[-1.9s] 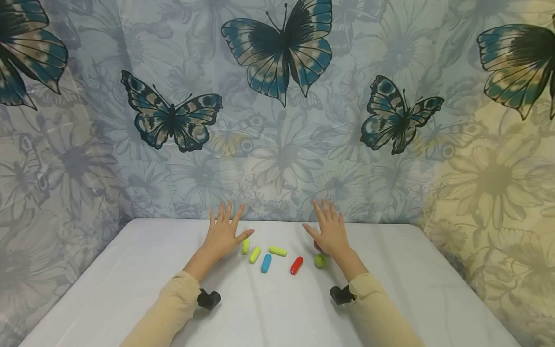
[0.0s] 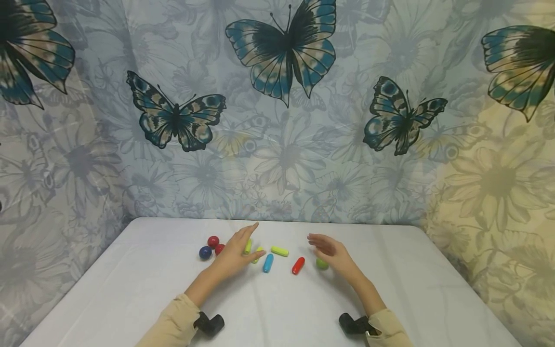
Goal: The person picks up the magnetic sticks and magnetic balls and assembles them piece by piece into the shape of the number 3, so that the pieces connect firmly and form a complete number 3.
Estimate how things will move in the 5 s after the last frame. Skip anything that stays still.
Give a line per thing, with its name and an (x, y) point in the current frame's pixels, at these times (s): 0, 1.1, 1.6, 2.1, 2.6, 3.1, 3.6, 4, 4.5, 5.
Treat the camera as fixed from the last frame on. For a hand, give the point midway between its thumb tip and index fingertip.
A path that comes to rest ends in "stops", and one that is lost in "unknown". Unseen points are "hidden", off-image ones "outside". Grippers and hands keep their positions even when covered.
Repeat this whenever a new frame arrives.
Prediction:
light blue magnetic stick: (268, 263) (268, 263) (268, 263) (268, 261) (268, 261) (267, 263) (282, 269) (302, 285) (301, 273) (291, 271)
left hand: (268, 238) (280, 253) (279, 261) (278, 263) (277, 263) (275, 265) (291, 272) (310, 286) (310, 274) (301, 271)
right hand: (319, 244) (322, 255) (323, 256) (323, 256) (324, 256) stops

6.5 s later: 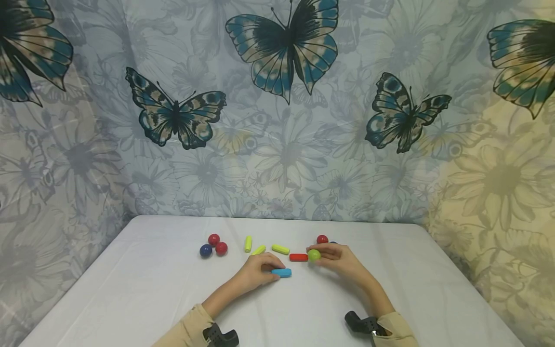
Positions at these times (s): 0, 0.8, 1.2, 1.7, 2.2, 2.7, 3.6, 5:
green magnetic ball: (314, 256) (302, 266) (301, 268) stops
right hand: (319, 255) (307, 265) stops

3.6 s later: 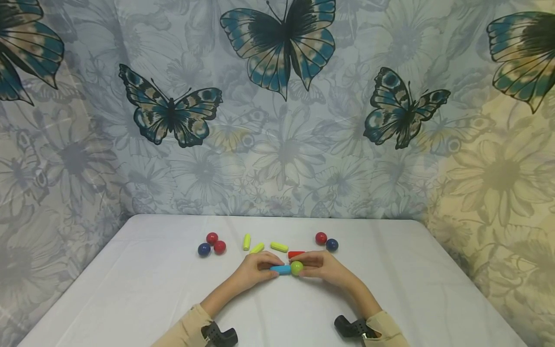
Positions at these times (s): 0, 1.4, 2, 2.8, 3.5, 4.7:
red magnetic ball: (212, 238) (212, 238) (210, 237) (209, 236) (204, 232) (251, 245)

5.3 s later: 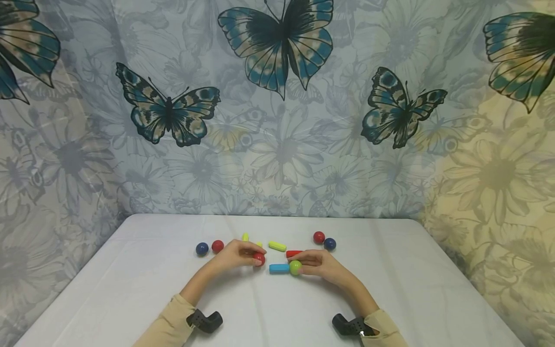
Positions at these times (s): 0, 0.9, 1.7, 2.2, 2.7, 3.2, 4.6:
left hand: (270, 259) (275, 268) (286, 264) stops
right hand: (302, 266) (302, 266) (301, 265) (301, 265) (302, 257) (307, 247) (301, 252)

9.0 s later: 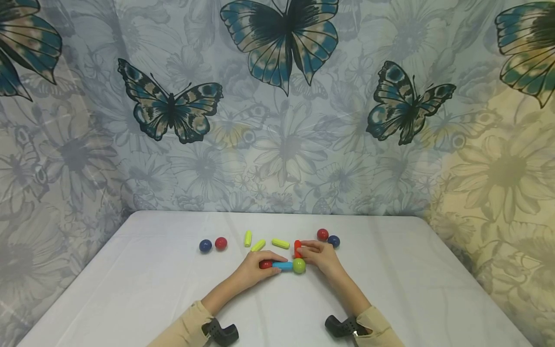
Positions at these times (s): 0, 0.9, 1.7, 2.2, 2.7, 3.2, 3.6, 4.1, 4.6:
dark blue magnetic ball: (334, 241) (334, 241) (334, 241) (333, 241) (335, 237) (323, 233) (310, 232) (301, 233) (298, 235)
left hand: (291, 267) (292, 267) (302, 263) stops
right hand: (307, 248) (315, 239) (342, 230) (341, 238) (344, 234) (331, 230) (317, 228) (308, 231) (306, 233)

